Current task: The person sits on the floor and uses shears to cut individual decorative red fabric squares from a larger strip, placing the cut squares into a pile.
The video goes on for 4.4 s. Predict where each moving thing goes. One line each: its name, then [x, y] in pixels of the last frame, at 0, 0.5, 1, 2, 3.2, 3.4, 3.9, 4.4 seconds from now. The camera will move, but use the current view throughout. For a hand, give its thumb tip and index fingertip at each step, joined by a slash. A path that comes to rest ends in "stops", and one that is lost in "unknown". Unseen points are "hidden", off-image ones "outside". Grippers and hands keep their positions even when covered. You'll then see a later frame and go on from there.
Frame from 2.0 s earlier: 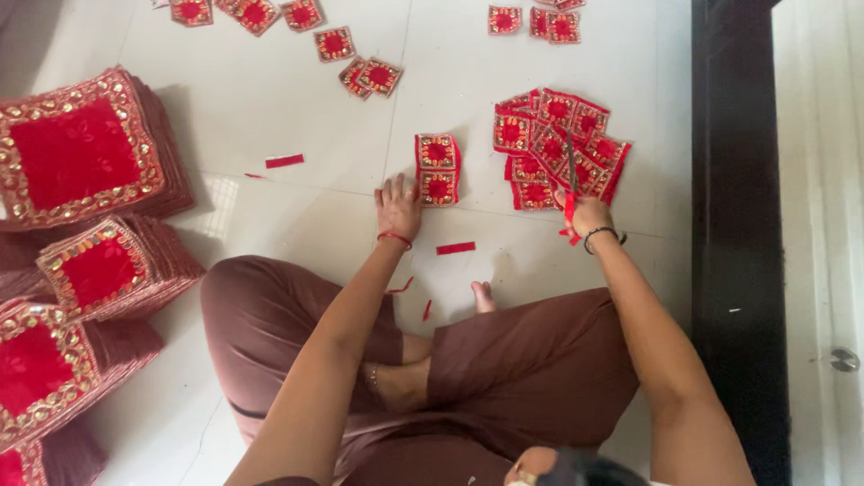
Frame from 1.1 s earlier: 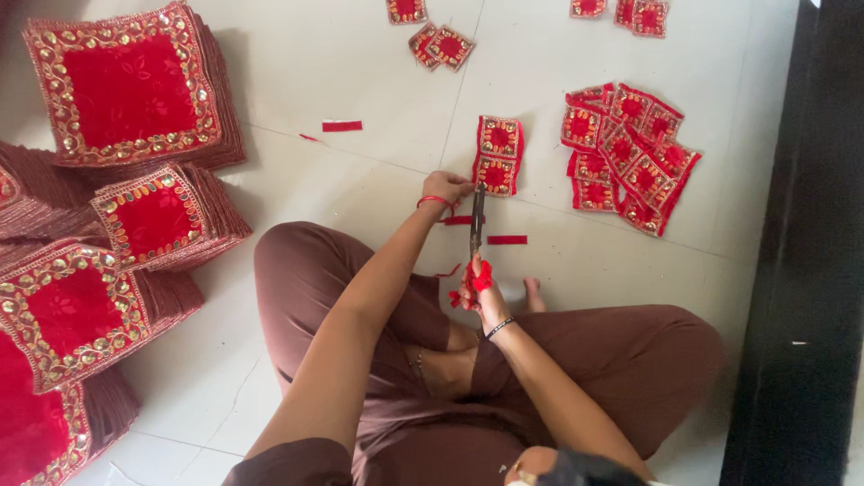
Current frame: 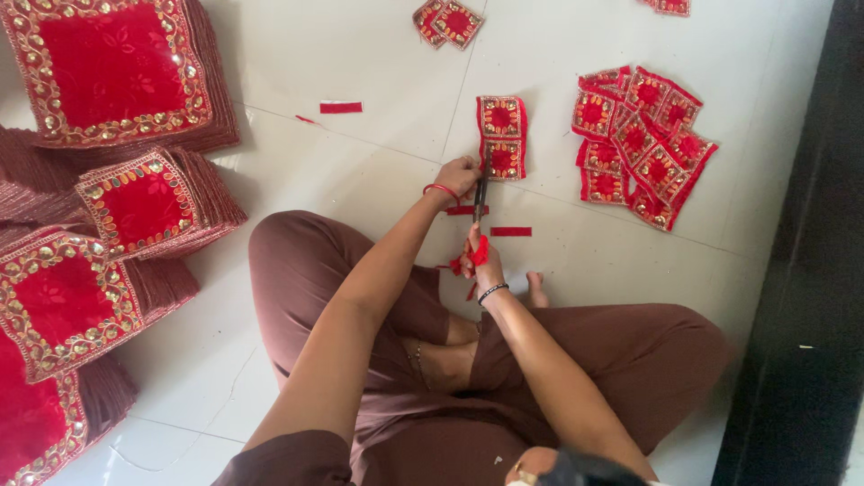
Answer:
shears with red-wrapped handles: [479, 213] [484, 211] [484, 206] [484, 203] [481, 199] [481, 198] [482, 193] [481, 187]
red embroidered two-square fabric strip: [502, 138] [493, 130] [491, 126] [488, 124] [487, 129] [488, 132] [487, 126] [482, 128]
left hand: [479, 173]/[478, 176] [474, 152]/[473, 146] [467, 157]/[468, 143] [466, 159]/[465, 139] [460, 135]/[462, 127] [464, 135]/[465, 128] [461, 134]/[461, 119] [456, 138]/[454, 121]
right hand: [478, 225]/[468, 250] [484, 223]/[481, 252] [488, 221]/[488, 250] [484, 221]/[489, 247] [482, 216]/[487, 243] [483, 214]/[486, 242] [482, 210]/[489, 236] [485, 205]/[493, 231]

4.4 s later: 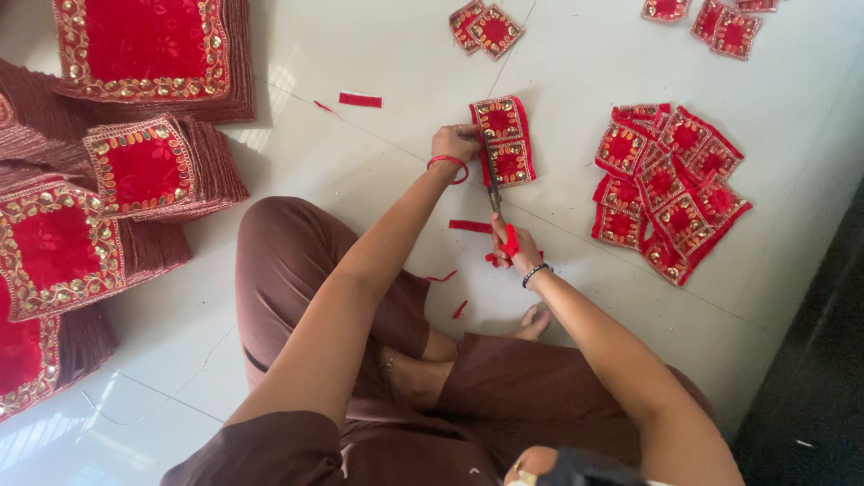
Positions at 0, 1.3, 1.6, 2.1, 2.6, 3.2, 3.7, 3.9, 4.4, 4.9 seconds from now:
shears with red-wrapped handles: [494, 197] [493, 195] [489, 189] [489, 181] [487, 177] [491, 184] [490, 186] [490, 185] [501, 177] [510, 172]
red embroidered two-square fabric strip: [504, 140] [503, 141] [502, 145] [503, 147] [499, 140] [516, 161] [515, 160] [517, 159] [524, 156] [528, 147]
left hand: [477, 145]/[478, 128] [477, 144]/[473, 122] [475, 150]/[474, 125] [476, 153]/[474, 129] [469, 150]/[469, 128] [488, 128]/[488, 117] [488, 131]/[489, 122] [489, 129]/[490, 121] [490, 128]/[492, 121] [488, 124]/[491, 113]
right hand: [495, 216]/[498, 242] [492, 213]/[497, 239] [490, 206]/[493, 235] [487, 198]/[494, 226] [485, 196]/[497, 222] [488, 202]/[485, 231] [484, 202]/[484, 231] [483, 201]/[485, 231] [496, 194]/[503, 221] [509, 196]/[515, 216]

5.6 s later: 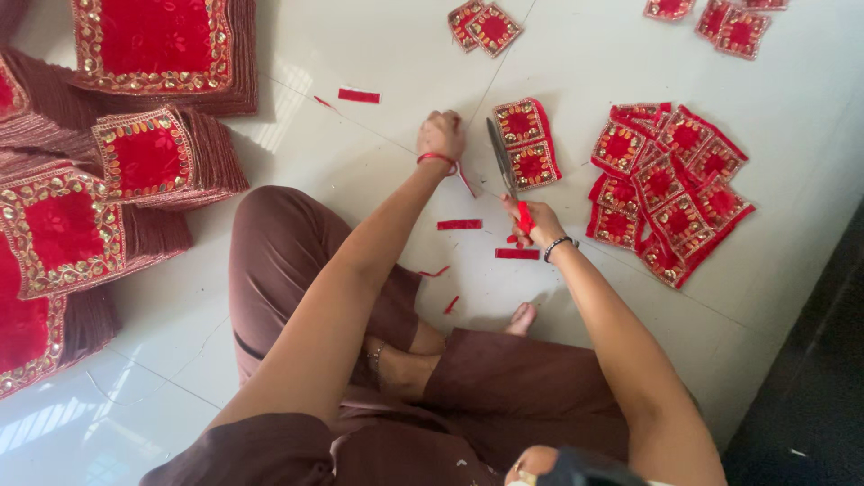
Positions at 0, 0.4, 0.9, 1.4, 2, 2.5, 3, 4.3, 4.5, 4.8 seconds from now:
shears with red-wrapped handles: [509, 180] [529, 237] [524, 237] [482, 243] [480, 233] stops
red embroidered two-square fabric strip: [527, 144] [529, 138] [512, 144] [512, 151] [516, 158] [517, 160] [519, 163] [520, 166] [513, 158] [513, 157]
thin red fabric trimming: [462, 174] [433, 144] stops
left hand: [456, 127]/[457, 119] [510, 161]/[522, 138] [493, 148]/[499, 142] [486, 169]/[472, 168] [483, 183]/[482, 184] [485, 184]/[484, 186] [487, 185]/[482, 190] [488, 186]/[481, 190] [486, 187]/[481, 190] [491, 175]/[479, 167]
right hand: [504, 197]/[518, 224] [521, 254]/[522, 278] [517, 249]/[516, 273] [480, 254]/[468, 282] [478, 247]/[466, 275] stops

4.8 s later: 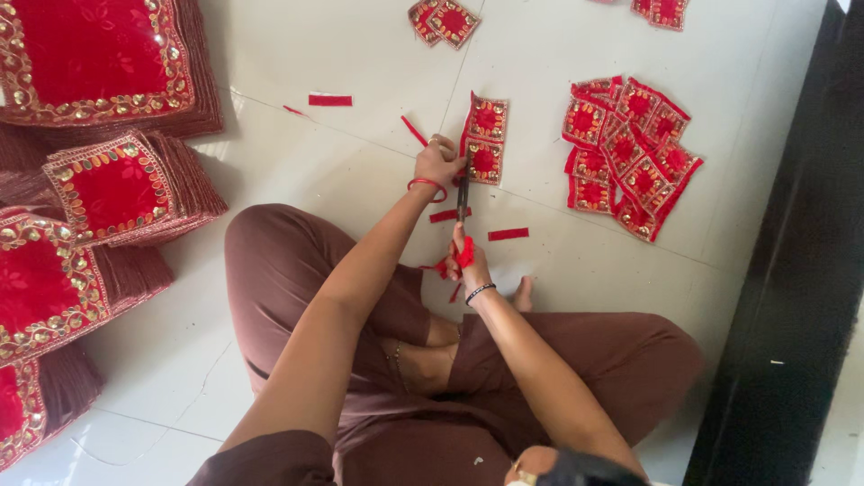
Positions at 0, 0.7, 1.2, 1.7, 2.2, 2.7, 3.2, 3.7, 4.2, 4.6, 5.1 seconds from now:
shears with red-wrapped handles: [462, 213] [465, 201] [460, 198] [458, 200] [461, 189] [459, 187] [460, 179] [465, 170] [475, 162] [475, 163] [478, 155]
red embroidered two-square fabric strip: [485, 139] [484, 134] [482, 134] [483, 132] [485, 128] [480, 122] [480, 125] [480, 120] [482, 113] stops
thin red fabric trimming: hidden [456, 164] [453, 165] [453, 162] [453, 161] [449, 149] [450, 149] [450, 147] [452, 141] stops
left hand: [464, 159]/[452, 153] [455, 157]/[455, 141] [454, 154]/[455, 137] [455, 153]/[454, 137] [457, 152]/[456, 135] [458, 122]/[458, 107] [453, 129]/[454, 115] [449, 129]/[452, 114] [449, 110]/[448, 96] stops
right hand: [460, 224]/[454, 253] [470, 213]/[463, 246] [462, 210]/[457, 243] [454, 214]/[453, 242] [460, 203]/[459, 231] [455, 203]/[456, 230] [460, 195]/[461, 224] [464, 186]/[473, 215] [481, 180]/[490, 208] [478, 181]/[485, 210] [481, 172]/[489, 201]

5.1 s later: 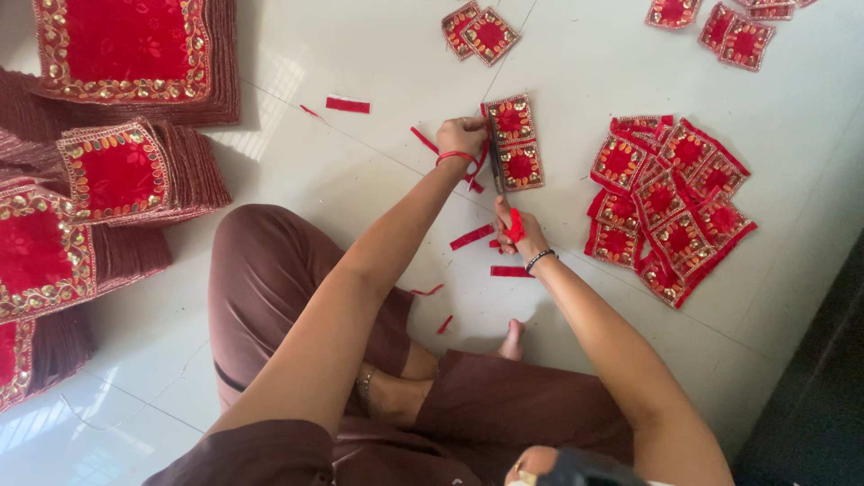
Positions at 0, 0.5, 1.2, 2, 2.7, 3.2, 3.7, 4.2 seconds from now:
left hand: [483, 133]/[484, 121] [476, 132]/[474, 110] [494, 124]/[485, 114] [483, 120]/[473, 105] [489, 116]/[477, 111] [493, 123]/[492, 116] [482, 123]/[487, 112] [482, 123]/[486, 111]
right hand: [501, 199]/[505, 229] [498, 199]/[502, 229] [494, 205]/[495, 235] [499, 197]/[498, 228] [493, 198]/[494, 230] [489, 196]/[487, 227] [494, 193]/[496, 226] [491, 194]/[498, 224]

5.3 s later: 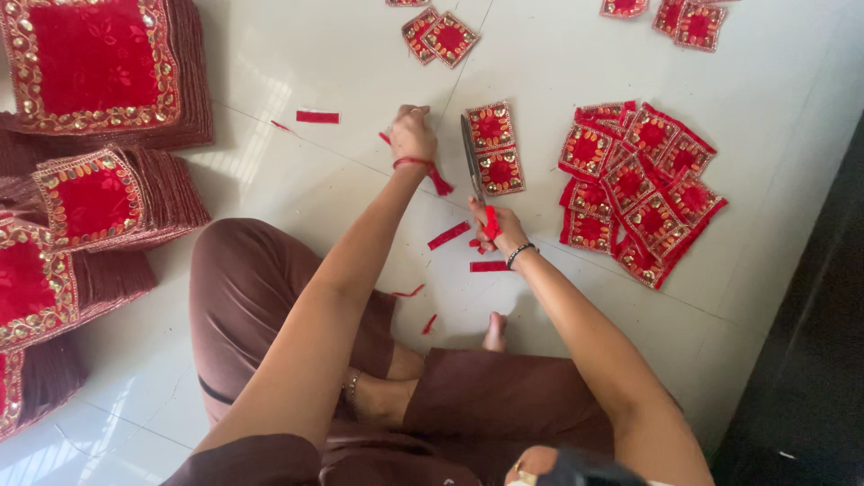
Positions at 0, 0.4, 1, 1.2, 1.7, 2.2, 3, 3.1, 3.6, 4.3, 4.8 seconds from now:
shears with red-wrapped handles: [477, 181] [506, 211] [467, 263] [463, 254] [453, 245] [456, 231] [453, 229] [454, 229] [455, 230] [459, 230] [453, 225]
red embroidered two-square fabric strip: [495, 149] [493, 148] [475, 173] [475, 173] [469, 179] [467, 176] [468, 179] [469, 181] [470, 181] [472, 179] [464, 175]
thin red fabric trimming: [429, 167] [298, 233] stops
left hand: [428, 122]/[431, 115] [476, 168]/[486, 150] [409, 206]/[398, 189] [449, 195]/[440, 214] [452, 190]/[452, 195] [452, 191]/[454, 197] [451, 186]/[457, 192] [451, 189]/[456, 194] [452, 189]/[458, 195] [456, 189]/[460, 190] [450, 182]/[465, 188]
right hand: [471, 200]/[484, 229] [491, 226]/[490, 249] [465, 274]/[458, 297] [462, 272]/[451, 298] [451, 261]/[442, 287] [456, 247]/[444, 273] [456, 247]/[439, 274] [457, 246]/[441, 274] [461, 244]/[440, 273] [462, 246]/[447, 275] [455, 242]/[443, 270]

